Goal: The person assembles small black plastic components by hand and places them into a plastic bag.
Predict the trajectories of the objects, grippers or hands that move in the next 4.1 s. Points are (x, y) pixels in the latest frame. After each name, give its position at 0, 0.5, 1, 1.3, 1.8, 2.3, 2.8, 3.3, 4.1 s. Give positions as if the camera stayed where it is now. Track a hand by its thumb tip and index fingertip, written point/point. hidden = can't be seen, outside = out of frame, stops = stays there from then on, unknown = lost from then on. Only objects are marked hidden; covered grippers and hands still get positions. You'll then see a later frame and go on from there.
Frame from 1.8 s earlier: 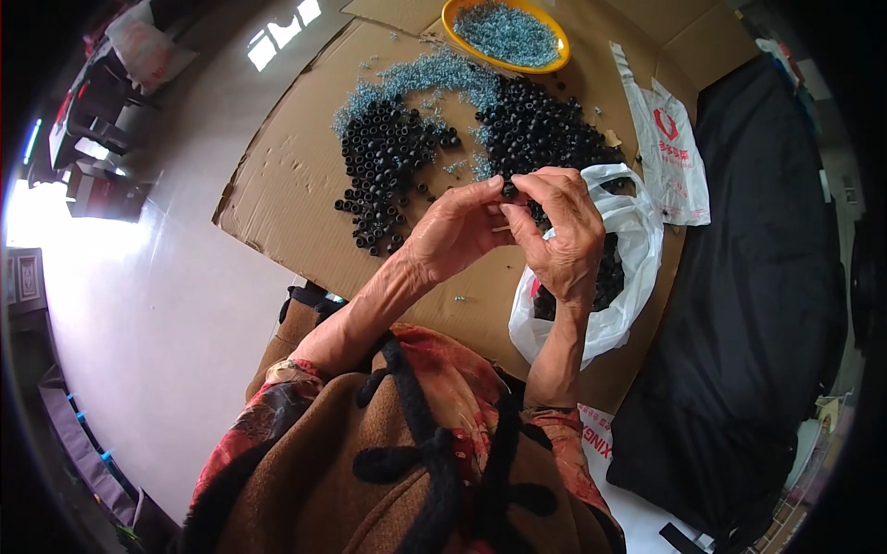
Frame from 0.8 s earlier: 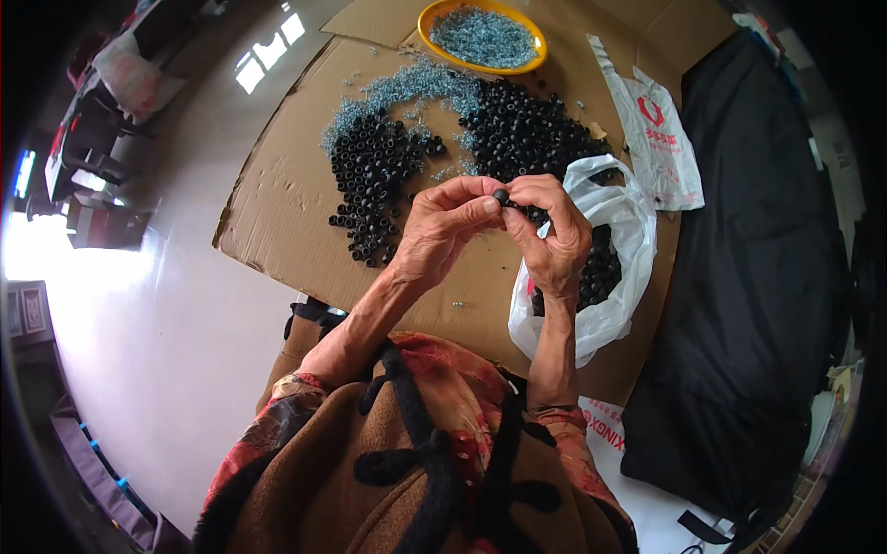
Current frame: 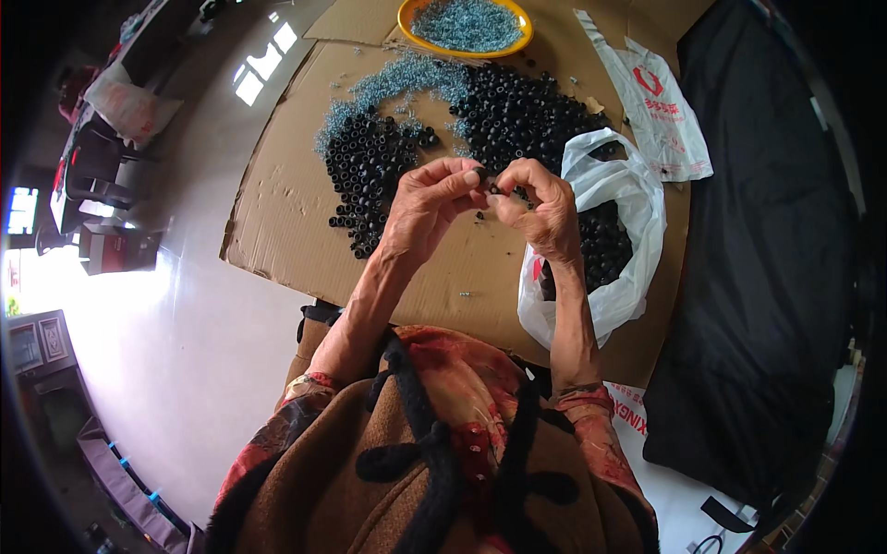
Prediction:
black plastic cap: (481, 173) (443, 151) (446, 157) (460, 161) (471, 173) (444, 132) (450, 133) (418, 128) (432, 141)
small metal spring: (466, 292) (466, 292) (490, 238) (512, 186) (462, 173) hidden hidden hidden hidden
left hand: (468, 171)/(474, 168) (435, 152)/(443, 148) (425, 160)/(449, 148) (439, 162)/(464, 153) (458, 169)/(474, 163) (430, 133)/(450, 125) (434, 136)/(454, 127) (404, 129)/(424, 126) (418, 143)/(438, 135)
right hand: (500, 199)/(508, 192) (504, 215)/(511, 209) (468, 279)/(468, 273) (520, 193)/(522, 187) (482, 173)/(483, 162) (462, 140)/(446, 116) (466, 157)/(458, 119) (476, 144)/(476, 126) (494, 193)/(496, 191)

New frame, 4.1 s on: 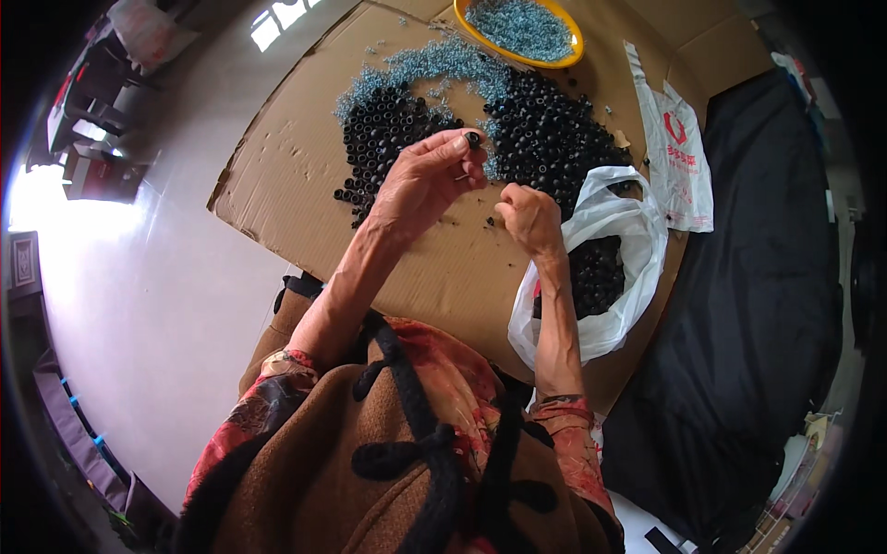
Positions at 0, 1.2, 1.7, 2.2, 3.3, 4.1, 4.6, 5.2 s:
black plastic cap: (473, 140) (536, 179) (545, 189) (546, 185) (551, 193) (552, 189) (556, 196) (575, 243)
small black plastic plug: hidden (550, 180) (552, 189) (551, 183) (562, 190) (567, 189) hidden hidden
left hand: (458, 138)/(479, 136) (519, 175)/(541, 171) (531, 189)/(543, 182) (533, 185)/(545, 180) (530, 189)/(546, 187) (534, 185)/(549, 183) (538, 191)/(553, 189) (533, 210)/(539, 209)
right hand: (506, 201)/(508, 199) (566, 180)/(563, 168) (559, 183)/(558, 172) (561, 177)/(560, 171) (573, 191)/(569, 180) (554, 205)/(573, 177) (560, 209)/(572, 184) (570, 251)/(584, 240)

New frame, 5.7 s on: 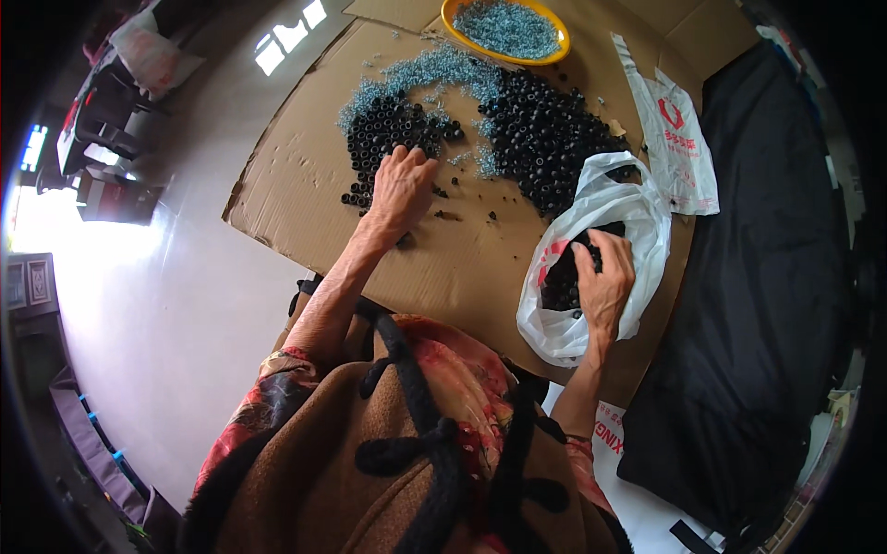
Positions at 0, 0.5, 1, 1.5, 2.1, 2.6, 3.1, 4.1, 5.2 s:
black plastic cap: hidden (489, 184) (515, 200) (528, 185) (460, 137) (459, 144) (451, 137) (499, 175) (464, 135)
left hand: (426, 178)/(430, 172) (484, 193)/(491, 179) (500, 203)/(519, 184) (513, 183)/(528, 175) (446, 135)/(458, 143) (447, 144)/(457, 148) (438, 137)/(448, 139) (492, 177)/(500, 174) (450, 132)/(464, 138)
right hand: (583, 246)/(595, 233) (516, 206)/(523, 181) (527, 209)/(527, 172) (526, 200)/(527, 168) (516, 177)/(512, 166) (523, 184)/(515, 177) (508, 185)/(505, 182) (513, 176)/(516, 179) (497, 217)/(500, 210)

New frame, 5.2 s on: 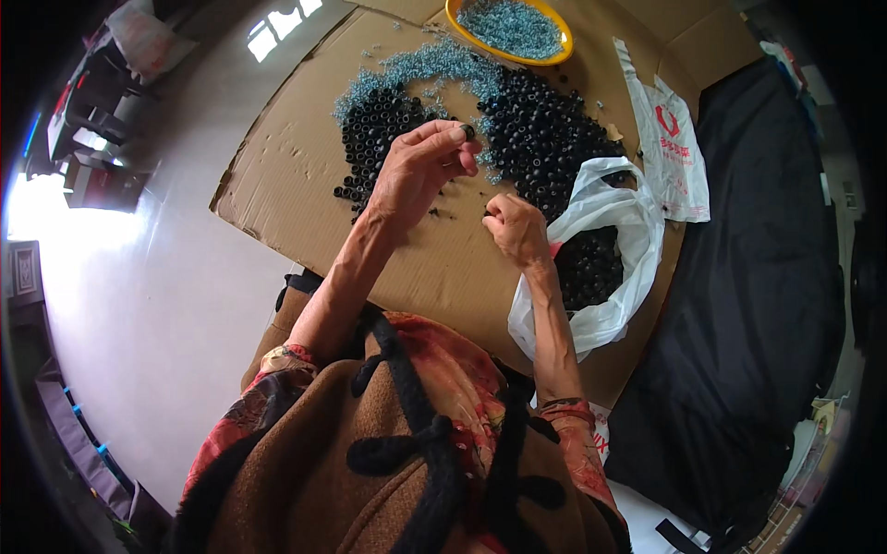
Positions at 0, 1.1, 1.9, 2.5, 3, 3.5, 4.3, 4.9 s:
black plastic cap: (467, 133) (539, 175) (566, 172) (572, 182) (572, 186) (572, 185) (565, 187) hidden
small black plastic plug: (486, 215) (555, 173) (588, 166) (587, 174) (586, 178) hidden hidden hidden
left hand: (453, 129)/(466, 136) (527, 176)/(537, 170) (550, 167)/(568, 166) (556, 185)/(569, 181) (551, 173)/(570, 178) (549, 176)/(564, 177) (547, 177)/(557, 179) (484, 153)/(486, 151)
right hand: (491, 215)/(494, 208) (552, 190)/(562, 176) (587, 179)/(582, 154) (586, 185)/(586, 165) (580, 188)/(586, 166) (568, 197)/(589, 168) (565, 196)/(575, 175) (593, 255)/(605, 246)

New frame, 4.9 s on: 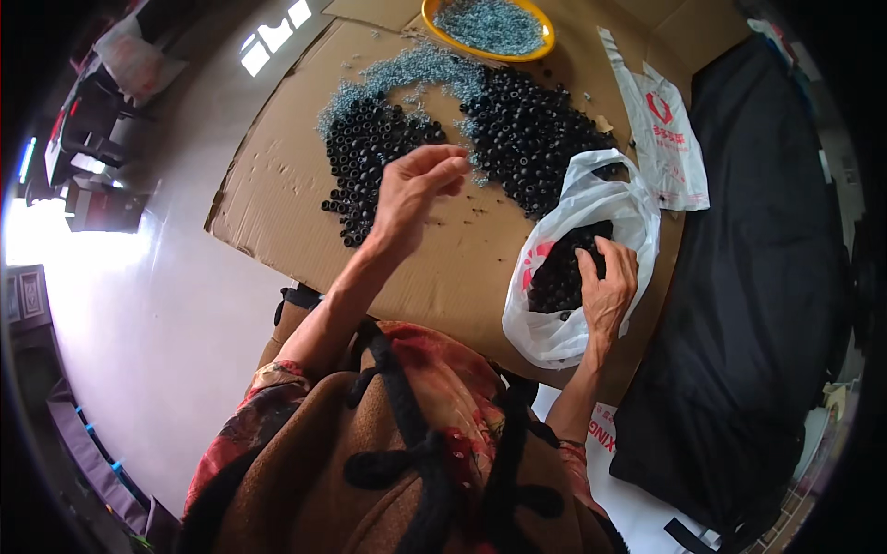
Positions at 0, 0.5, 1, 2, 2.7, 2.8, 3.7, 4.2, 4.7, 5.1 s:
black plastic cap: hidden (515, 189) (506, 193) (491, 184) (432, 142) (427, 143) (464, 167) (490, 185) (496, 176) (449, 141)
left hand: (463, 159)/(466, 155) (423, 148)/(426, 144) (447, 169)/(449, 165) (474, 179)/(493, 179) (416, 140)/(434, 142) (412, 142)/(430, 144) (443, 164)/(465, 164) (477, 189)/(488, 181) (479, 174)/(498, 168) (432, 143)/(451, 136)
right hand: (586, 253)/(598, 244) (516, 194)/(515, 185) (507, 196)/(509, 187) (500, 194)/(500, 167) (492, 185)/(488, 181) (501, 186)/(497, 180) (507, 179)/(511, 175) (503, 190)/(504, 177) (510, 189)/(512, 166) (540, 188)/(539, 175)

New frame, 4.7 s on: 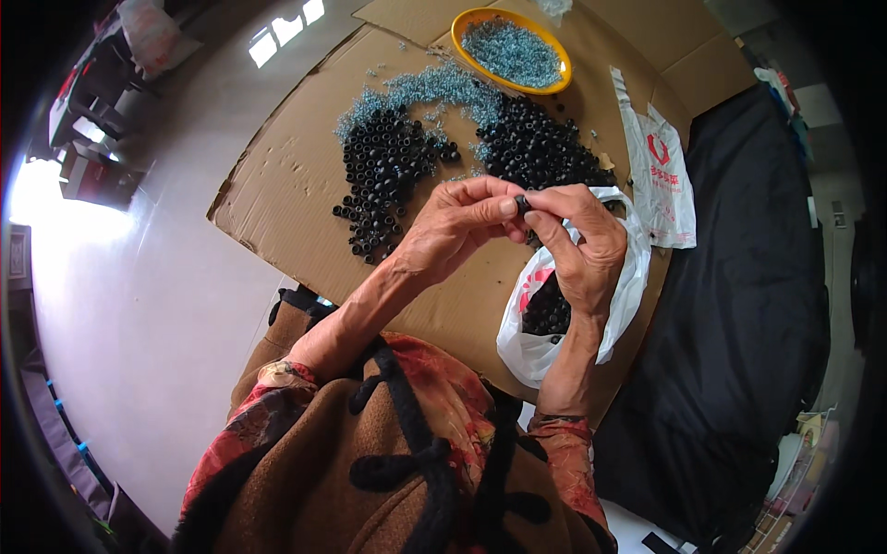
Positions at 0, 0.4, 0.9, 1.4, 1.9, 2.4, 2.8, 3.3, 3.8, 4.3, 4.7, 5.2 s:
black plastic cap: (521, 204) (481, 165) (482, 173) (513, 189) (561, 208) (548, 206) (553, 209) (559, 222) (557, 206) (560, 211) (558, 214) (556, 218)
small black plastic plug: hidden hidden (506, 217) (555, 202) (585, 207) (568, 207) (575, 209) (573, 221) (568, 204) stops
left hand: (505, 200)/(522, 196) (466, 164)/(483, 160) (471, 171)/(482, 168) (496, 184)/(515, 186) (547, 205)/(561, 206) (537, 204)/(553, 198) (538, 207)/(555, 205) (549, 228)/(557, 215) (544, 203)/(555, 202) (543, 207)/(556, 206) (539, 209)/(553, 210) (533, 210)/(552, 210)
right hand: (532, 217)/(538, 197) (548, 217)/(548, 205) (515, 220)/(514, 213) (560, 204)/(553, 197) (592, 218)/(585, 196) (569, 213)/(578, 197) (579, 214)/(589, 198) (577, 225)/(591, 216) (570, 211)/(578, 199) stops

